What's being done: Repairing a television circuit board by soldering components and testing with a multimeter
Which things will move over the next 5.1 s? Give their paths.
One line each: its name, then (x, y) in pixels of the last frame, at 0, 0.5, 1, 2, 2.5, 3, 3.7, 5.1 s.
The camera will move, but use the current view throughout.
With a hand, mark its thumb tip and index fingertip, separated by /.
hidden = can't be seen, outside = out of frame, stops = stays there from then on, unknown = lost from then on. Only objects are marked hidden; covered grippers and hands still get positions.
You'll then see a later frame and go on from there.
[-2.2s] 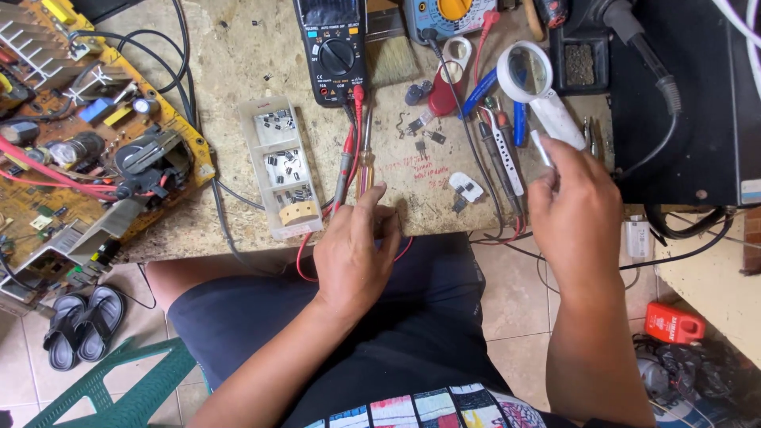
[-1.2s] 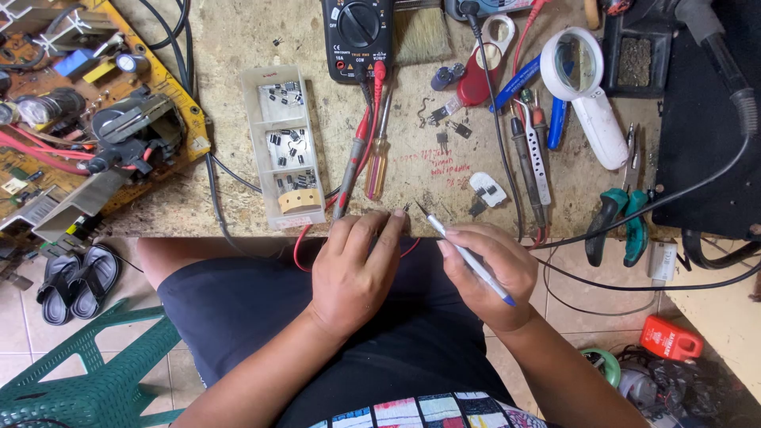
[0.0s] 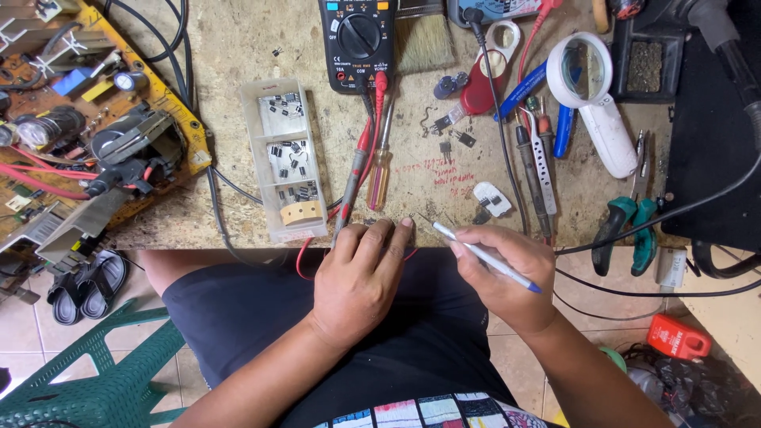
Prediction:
white craft knife with blue end: (484, 256) (484, 256) (484, 254) (474, 259) (472, 258) (478, 248) (478, 245) (511, 175)
green-handled needle-nose pliers: (631, 215) (631, 215) (631, 215) (631, 215) (631, 215) (631, 215) (631, 215) (652, 227)
left hand: (396, 247)/(406, 226) (395, 246)/(405, 227) (395, 247)/(406, 227) (397, 239)/(400, 219) (398, 242)/(404, 223) (394, 241)/(401, 223) (393, 243)/(401, 225) (400, 222)/(408, 232)
right hand: (458, 246)/(459, 237) (457, 247)/(459, 239) (454, 247)/(458, 240) (446, 251)/(449, 241) (446, 250)/(448, 240) (450, 243)/(450, 233) (450, 241)/(451, 232) (601, 242)/(626, 234)

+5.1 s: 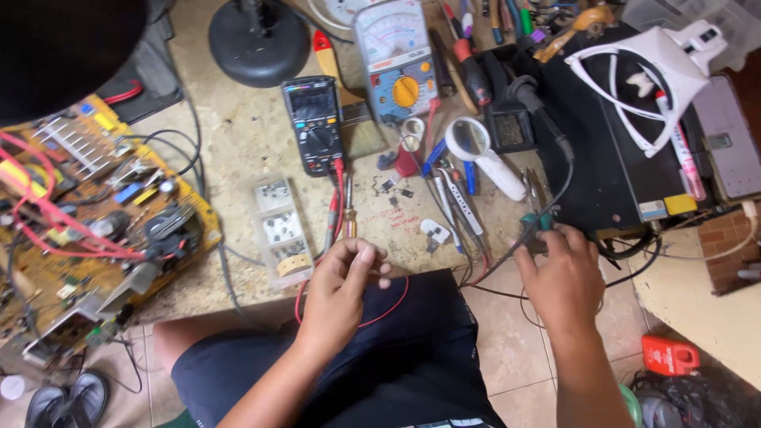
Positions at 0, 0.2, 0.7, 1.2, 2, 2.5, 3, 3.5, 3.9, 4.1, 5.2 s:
green-handled needle-nose pliers: (539, 221) (554, 240) (461, 311) (404, 288) (410, 287) (413, 285) (412, 284) (409, 281) (411, 283) stops
tiny diode with wire leads: hidden (356, 254) (345, 275) (319, 287) (322, 286) (328, 281) (329, 274) (329, 269) (330, 271) (331, 273) (333, 277)
left hand: (368, 250)/(376, 258) (348, 245)/(357, 253) (332, 267)/(337, 272) (308, 281)/(311, 286) (311, 281)/(316, 285) (316, 277)/(322, 282) (322, 281)/(326, 268) (319, 273)/(325, 263) (321, 277)/(330, 266) (322, 278)/(333, 266) (324, 279)/(332, 272)
right hand: (525, 248)/(540, 239) (553, 263)/(567, 259) (460, 336)/(490, 330) (394, 314)/(435, 304) (400, 308)/(443, 300) (408, 304)/(445, 301) (403, 309)/(438, 298) (397, 306)/(434, 299) (400, 307)/(437, 297) stops

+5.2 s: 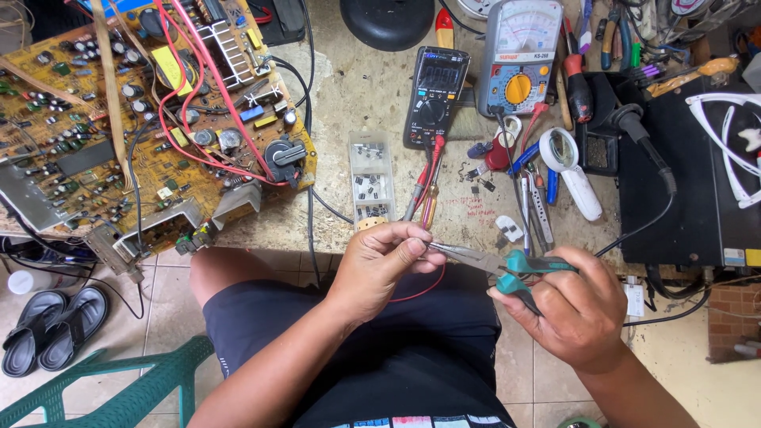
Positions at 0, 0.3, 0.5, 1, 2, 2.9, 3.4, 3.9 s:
green-handled needle-nose pliers: (512, 272) (512, 273) (513, 273) (561, 284) (609, 244) stops
curved metal tweezers: (541, 210) (541, 210) (541, 210) (541, 210) (541, 210) (541, 199) (548, 196) hidden
tiny diode with wire leads: (429, 244) (431, 245) (432, 244) (418, 252) (404, 263) (339, 250) (170, 113) (192, 130)
left hand: (422, 244)/(427, 239) (422, 245)/(427, 240) (423, 244)/(429, 239) (410, 251)/(412, 249) (397, 266)/(404, 257) (335, 259)/(325, 253) (164, 129)/(156, 106) (189, 145)/(178, 131)
right hand: (496, 290)/(537, 290) (497, 290)/(536, 292) (498, 289)/(539, 295) (561, 299)/(564, 320) (607, 271)/(622, 270) (548, 218)/(549, 210) (551, 213)/(555, 218) (577, 218)/(592, 198)

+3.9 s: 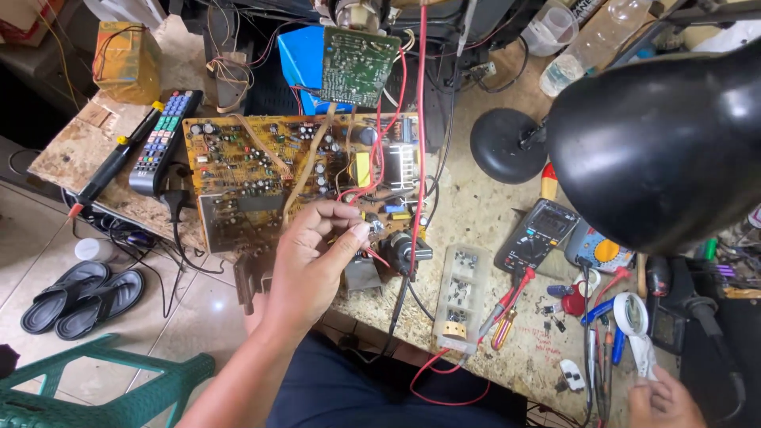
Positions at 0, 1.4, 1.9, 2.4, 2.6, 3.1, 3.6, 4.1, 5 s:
curved metal tweezers: hidden (420, 291) (482, 264) (453, 262) (448, 268) (468, 272) (491, 277) (499, 281) (438, 182)
large yellow TV circuit board: (309, 184) (309, 184) (308, 197) (320, 222) (319, 224) (312, 231) (315, 227) (306, 224) (307, 214)
tiny diode with wire leads: (370, 222) (390, 265) hidden hidden hidden hidden hidden hidden hidden
left hand: (363, 232)/(359, 220) (379, 262)/(367, 243) (216, 188)/(177, 177) (244, 242)/(201, 238) (245, 249)/(212, 246) (251, 258)/(199, 252) (251, 265)/(201, 264) (239, 253)/(191, 245) (241, 234)/(185, 220)
right hand: (636, 384)/(652, 369) (425, 306)/(429, 299) (485, 282)/(488, 275) (466, 284)/(472, 279) (459, 289)/(466, 286) (475, 294)/(484, 286) (496, 297)/(502, 287) (505, 304)/(512, 292) (447, 190)/(446, 193)

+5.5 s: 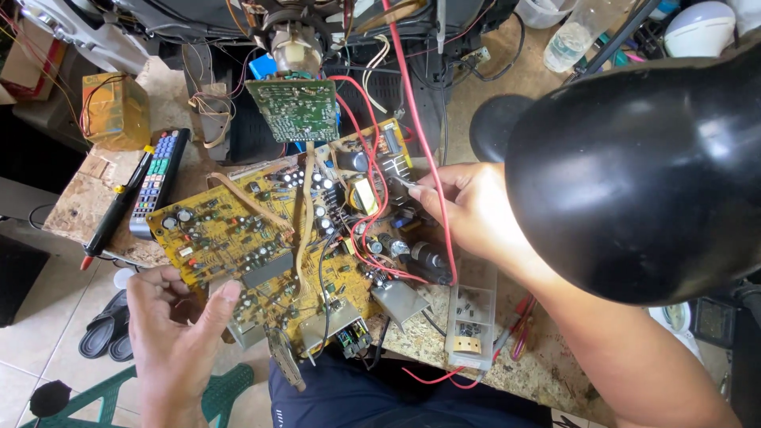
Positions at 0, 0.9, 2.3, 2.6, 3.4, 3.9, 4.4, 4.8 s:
curved metal tweezers: (410, 187) (429, 267) (402, 234) (407, 236) (406, 231) (408, 233) (385, 209) (380, 193)
large yellow TV circuit board: (303, 244) (327, 256) (329, 257) (332, 258) (335, 259) (334, 263) (328, 254) (326, 245)
left hand: (234, 285)/(179, 277) (242, 319)/(209, 298) (319, 222)/(352, 194) (324, 228)/(356, 193) (324, 224)/(349, 199) (318, 218)/(351, 200) (312, 210)/(353, 189) (315, 216)/(341, 194)
right hand: (414, 191)/(419, 204) (434, 291)/(443, 279) (407, 253)/(414, 245) (413, 257)/(418, 247) (411, 245)/(416, 241) (413, 250)/(417, 243) (396, 212)/(398, 215) (390, 200)/(392, 212)

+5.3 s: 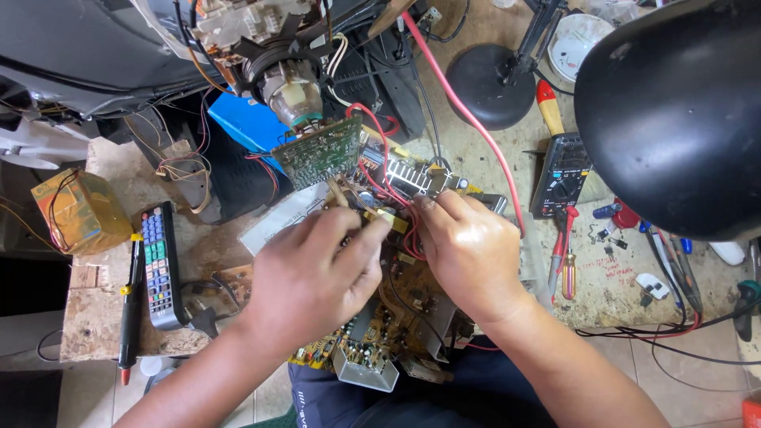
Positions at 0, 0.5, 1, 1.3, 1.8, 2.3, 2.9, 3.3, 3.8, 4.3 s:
left hand: (371, 247)/(378, 218) (267, 352)/(266, 343) (271, 358)/(261, 352) stops
right hand: (420, 203)/(425, 206) (424, 201)/(423, 197) (423, 196)/(422, 192) stops

